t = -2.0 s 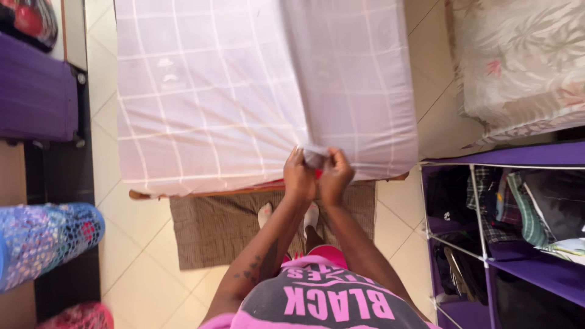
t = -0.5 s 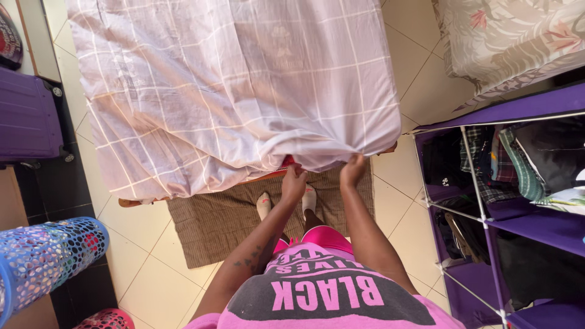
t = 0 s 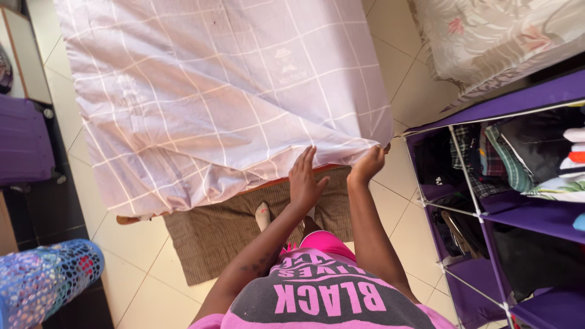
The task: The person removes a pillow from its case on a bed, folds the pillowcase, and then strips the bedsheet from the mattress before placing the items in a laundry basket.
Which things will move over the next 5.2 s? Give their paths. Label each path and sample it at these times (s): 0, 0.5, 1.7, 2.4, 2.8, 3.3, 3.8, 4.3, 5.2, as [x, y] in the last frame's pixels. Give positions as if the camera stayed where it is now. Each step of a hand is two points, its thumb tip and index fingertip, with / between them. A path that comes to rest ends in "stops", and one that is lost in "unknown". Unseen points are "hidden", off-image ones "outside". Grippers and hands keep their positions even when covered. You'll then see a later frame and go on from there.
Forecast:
lilac checked bedsheet: [229, 91] [228, 88] [230, 89] [204, 92] [211, 88] [218, 77] [215, 86] [211, 79] [221, 12]
left hand: [327, 180]/[311, 147] [287, 152]/[278, 134] [253, 165]/[250, 161] [230, 180]/[215, 169] [229, 192]/[225, 186] [218, 207]/[215, 205] [195, 207]/[189, 207] [187, 196]/[196, 200] [271, 128]/[275, 134]
right hand: [378, 148]/[371, 143] [289, 131]/[277, 130] [308, 131]/[306, 128] [230, 172]/[232, 164] [236, 200]/[234, 196] [220, 209]/[216, 205] [204, 195]/[193, 187] [196, 204]/[200, 205] [275, 115]/[279, 116]

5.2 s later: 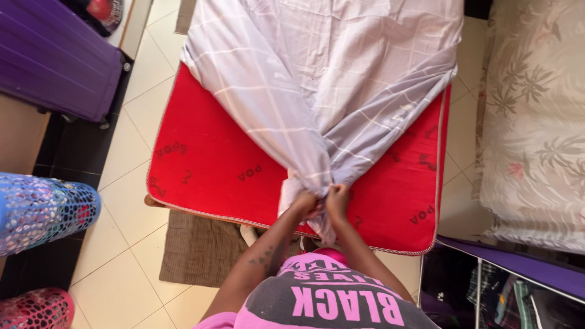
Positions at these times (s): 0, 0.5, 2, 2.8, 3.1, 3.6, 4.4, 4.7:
lilac checked bedsheet: [324, 73] [325, 75] [328, 69] [282, 30] stops
left hand: [323, 191]/[325, 198] [287, 198]/[266, 185] [297, 206]/[293, 203] [338, 273]/[337, 272] [372, 287]/[369, 286] [456, 311]/[454, 310] [460, 192]/[459, 193] [477, 146]/[475, 146]
right hand: [333, 182]/[335, 183] [313, 198]/[345, 193] [307, 200]/[312, 192] [339, 267]/[335, 266] [368, 285]/[363, 285] [450, 309]/[446, 311] [459, 192]/[456, 194] [475, 145]/[472, 147]

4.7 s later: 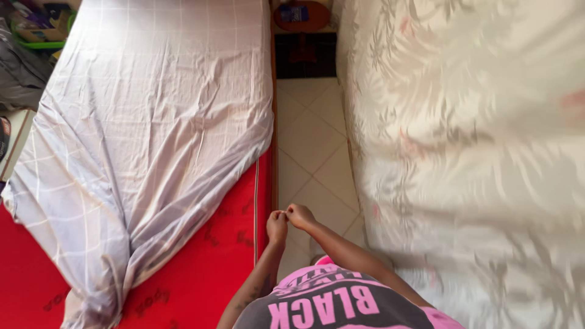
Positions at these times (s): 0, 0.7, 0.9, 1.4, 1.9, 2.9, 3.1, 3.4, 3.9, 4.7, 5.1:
lilac checked bedsheet: [151, 133] [151, 133] [151, 133] [151, 133] [151, 133] [177, 37] [178, 33] [178, 22] [182, 6] [183, 12] [179, 11]
left hand: [283, 213]/[285, 213] [284, 122]/[285, 127] [284, 102]/[284, 107] [287, 45]/[288, 50] [270, 19]/[272, 23] [264, 12]/[261, 18] [263, 11]/[261, 16] outside outside outside/[260, 2] [257, 1]/[259, 3]
right hand: [285, 212]/[288, 213] [285, 127]/[288, 131] [284, 105]/[283, 108] [289, 48]/[289, 52] [274, 20]/[274, 25] [262, 6]/[268, 12] [262, 2]/[268, 6] outside outside outside outside

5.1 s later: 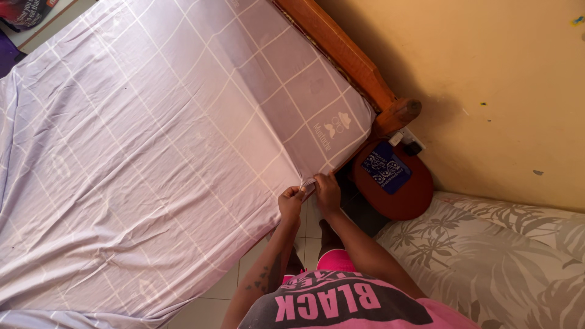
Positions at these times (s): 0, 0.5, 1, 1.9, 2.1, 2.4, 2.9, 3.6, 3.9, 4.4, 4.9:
lilac checked bedsheet: [165, 155] [141, 178] [146, 177] [136, 187] [125, 192] [117, 199] [126, 202] [148, 196] [141, 201] [126, 180] [128, 139]
left hand: [303, 188]/[304, 190] [280, 180]/[279, 181] [259, 202]/[256, 201] [271, 201]/[268, 193] [243, 211]/[242, 203] [211, 220]/[214, 209] [217, 238]/[209, 245] [231, 255]/[239, 250] [224, 264]/[240, 255] [170, 235]/[167, 230] [231, 214]/[234, 212]
right hand: [315, 179]/[315, 177] [292, 169]/[290, 168] [322, 176]/[330, 155] [273, 160]/[271, 160] [275, 182]/[277, 172] [246, 226]/[235, 193] [250, 234]/[232, 220] [235, 250]/[226, 247] [215, 267]/[214, 266] [185, 236]/[181, 228] [242, 186]/[254, 159]

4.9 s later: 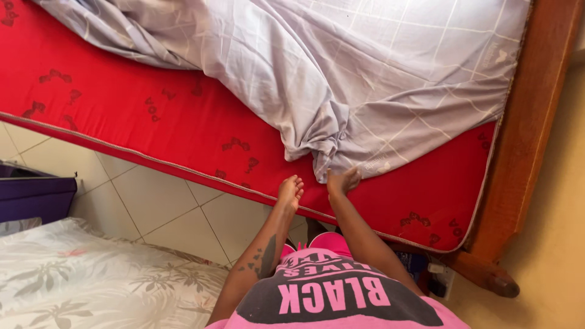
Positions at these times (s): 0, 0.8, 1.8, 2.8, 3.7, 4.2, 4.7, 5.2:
left hand: [295, 176]/[297, 176] [193, 188]/[197, 185] [17, 176]/[22, 174] outside outside outside outside outside
right hand: [327, 171]/[356, 167] [194, 189]/[196, 190] [19, 160]/[26, 166] outside outside outside outside outside

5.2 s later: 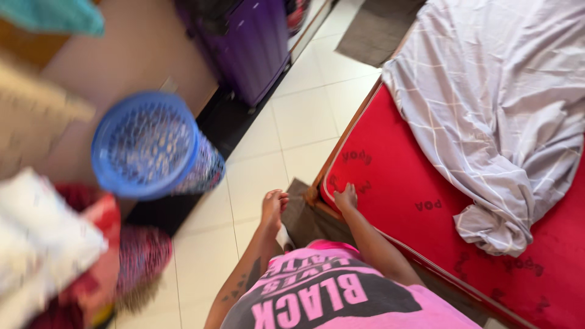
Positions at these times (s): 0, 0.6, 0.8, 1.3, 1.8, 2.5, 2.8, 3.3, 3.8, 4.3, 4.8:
lilac checked bedsheet: [498, 105] [498, 105] [498, 105] [498, 105] [498, 105] [498, 105] [498, 105] [498, 105] [498, 105] outside outside
left hand: [279, 190]/[281, 189] [291, 114]/[292, 116] [300, 86]/[304, 88] [333, 35]/[337, 38] [359, 8]/[361, 11] outside outside outside outside outside outside
right hand: [332, 186]/[350, 175] [335, 136]/[348, 142] [340, 111]/[350, 116] [356, 70]/[354, 76] [381, 37]/[378, 43] outside outside outside outside outside outside

